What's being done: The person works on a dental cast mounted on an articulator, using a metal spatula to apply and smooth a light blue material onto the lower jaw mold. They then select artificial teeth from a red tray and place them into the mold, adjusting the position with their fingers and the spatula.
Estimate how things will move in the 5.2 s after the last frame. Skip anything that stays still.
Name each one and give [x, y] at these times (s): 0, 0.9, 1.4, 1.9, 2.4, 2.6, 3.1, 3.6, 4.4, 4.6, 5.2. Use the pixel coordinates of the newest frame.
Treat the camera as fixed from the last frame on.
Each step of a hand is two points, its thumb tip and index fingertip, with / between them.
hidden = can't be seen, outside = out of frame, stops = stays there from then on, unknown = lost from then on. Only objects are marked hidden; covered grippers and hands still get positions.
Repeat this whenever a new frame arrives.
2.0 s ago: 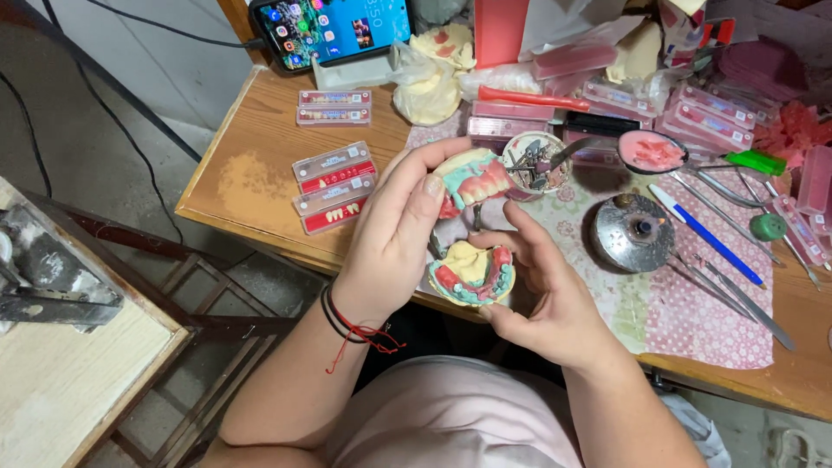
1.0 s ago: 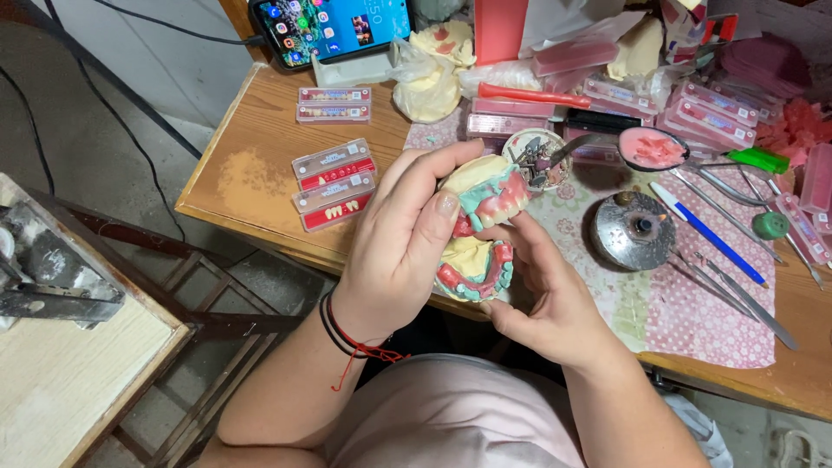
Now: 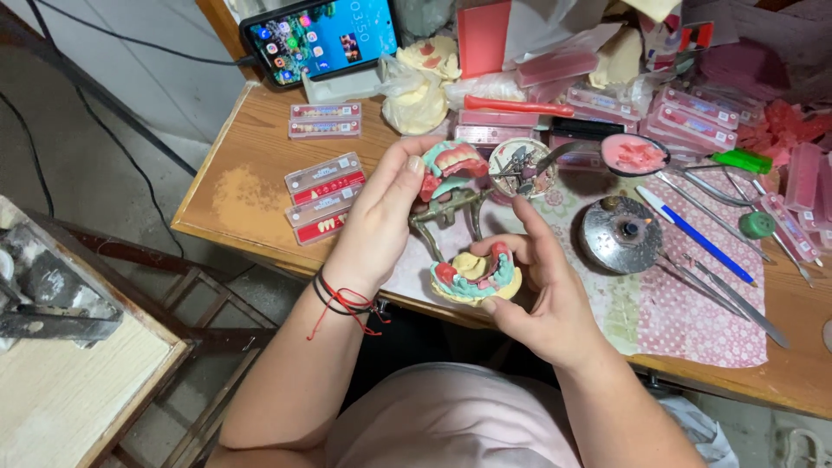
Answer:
dental casts on metal articulator: [462, 224] [458, 221] [457, 217] [454, 217] [448, 225] stops
red tray of artificial teeth with clear lid: [324, 218] [324, 218] [324, 218] [324, 218] [324, 218] [324, 218] [324, 218] [337, 203] [345, 202] [334, 211] [343, 208]
left hand: [420, 159]/[446, 145] [430, 186]/[401, 131] [474, 249]/[475, 251] [487, 266]/[475, 271] [303, 183]/[304, 187] [316, 208]/[318, 210] [332, 213]/[330, 211] [341, 210]/[336, 216] [354, 214]/[336, 219] [328, 202]/[325, 206] [340, 231]/[332, 222]

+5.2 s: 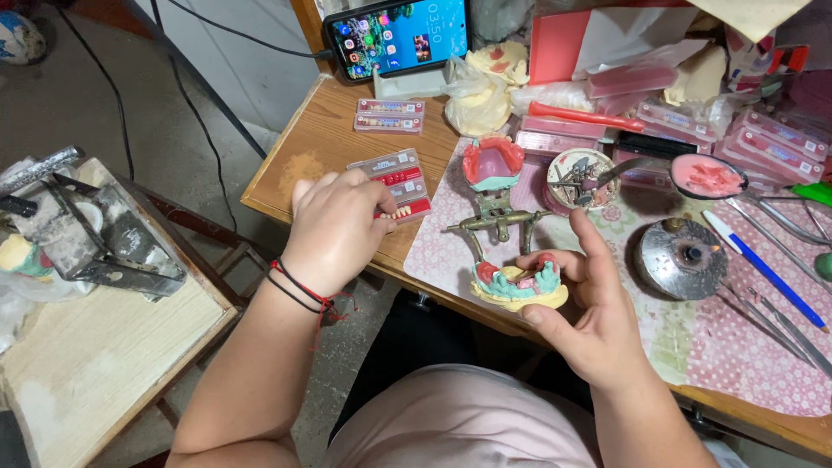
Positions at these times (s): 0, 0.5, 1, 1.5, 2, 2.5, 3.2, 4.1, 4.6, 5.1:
left hand: [395, 225]/[389, 216] [390, 218]/[384, 216] [394, 220]/[387, 213] [467, 228]/[459, 231] [535, 274]/[528, 278] [540, 279]/[528, 283] [511, 258]/[516, 255] [528, 286]/[516, 287] [526, 285]/[515, 286] [523, 308]/[520, 268]
right hand: [530, 313]/[578, 214] [531, 312]/[578, 215] [531, 312]/[577, 215] [528, 312]/[576, 216] [525, 311]/[576, 216] [525, 310]/[576, 217] [519, 313]/[573, 218] [505, 316]/[561, 224] [510, 314]/[565, 222] [515, 314]/[570, 219]

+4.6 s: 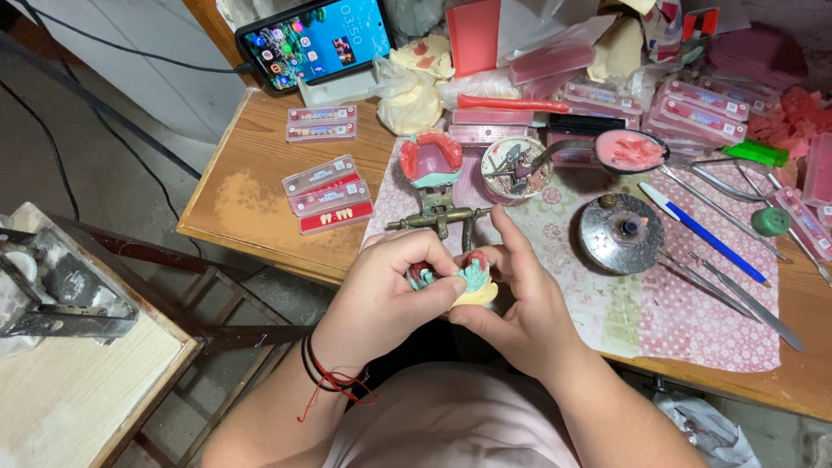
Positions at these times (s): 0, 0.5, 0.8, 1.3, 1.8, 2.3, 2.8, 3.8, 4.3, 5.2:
metal wax spatula: [710, 286] [710, 286] [710, 286] [710, 286] [721, 293] [736, 296] [769, 246] [723, 206] [707, 258] [710, 263]
left hand: [461, 282]/[450, 284] [461, 305]/[455, 265] [452, 331]/[444, 257] [464, 321]/[455, 243] [468, 299]/[477, 241] [471, 291]/[485, 238] [476, 286]/[483, 247] [477, 281]/[481, 252] stops
right hand: [455, 311]/[498, 212] [459, 311]/[503, 209] [468, 306]/[512, 204] [607, 293]/[633, 262] [725, 302]/[705, 307] [708, 274]/[711, 259] [782, 245]/[768, 238] [737, 207]/[715, 194] [753, 269]/[725, 260] [755, 272]/[727, 262]

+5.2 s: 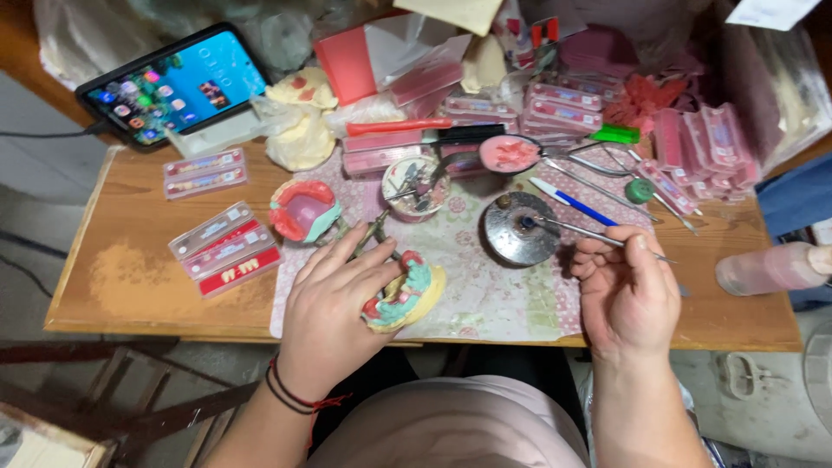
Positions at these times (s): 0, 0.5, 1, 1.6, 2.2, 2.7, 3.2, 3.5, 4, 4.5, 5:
metal wax spatula: [601, 238] [491, 307] [491, 311] [490, 321] [600, 246] [606, 250] [598, 257] [489, 343] [471, 349] [468, 352] [466, 358]
right hand: [635, 238]/[613, 234] [531, 312]/[508, 305] [530, 323]/[510, 312] [525, 333]/[507, 322] [615, 237]/[598, 239] [620, 239]/[602, 242] [619, 253]/[601, 253] [507, 362]/[484, 335] [488, 371]/[471, 340] [487, 378]/[470, 348] [482, 380]/[463, 354]

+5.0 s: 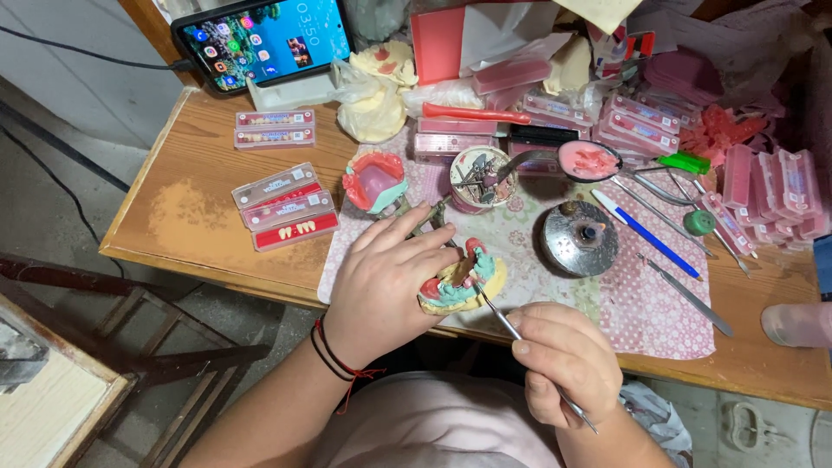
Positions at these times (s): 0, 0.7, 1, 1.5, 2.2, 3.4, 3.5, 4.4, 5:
metal wax spatula: [533, 354] [704, 242] [683, 262] [668, 276] [671, 213] [680, 260] [682, 261] [561, 340] [552, 347]
left hand: [452, 283]/[456, 262] [458, 288]/[460, 258] [457, 290]/[462, 254] [469, 289]/[455, 263] [452, 290]/[460, 264] [449, 290]/[461, 264] [451, 288]/[460, 263] [469, 290]/[458, 263] [466, 290]/[458, 263]
right hand: [538, 378]/[516, 350] [720, 245]/[701, 240] [705, 254]/[676, 251] [685, 267]/[665, 270] [690, 213]/[670, 206] [708, 254]/[684, 254] [708, 256]/[685, 256] [584, 365]/[560, 341] [570, 373]/[547, 349]

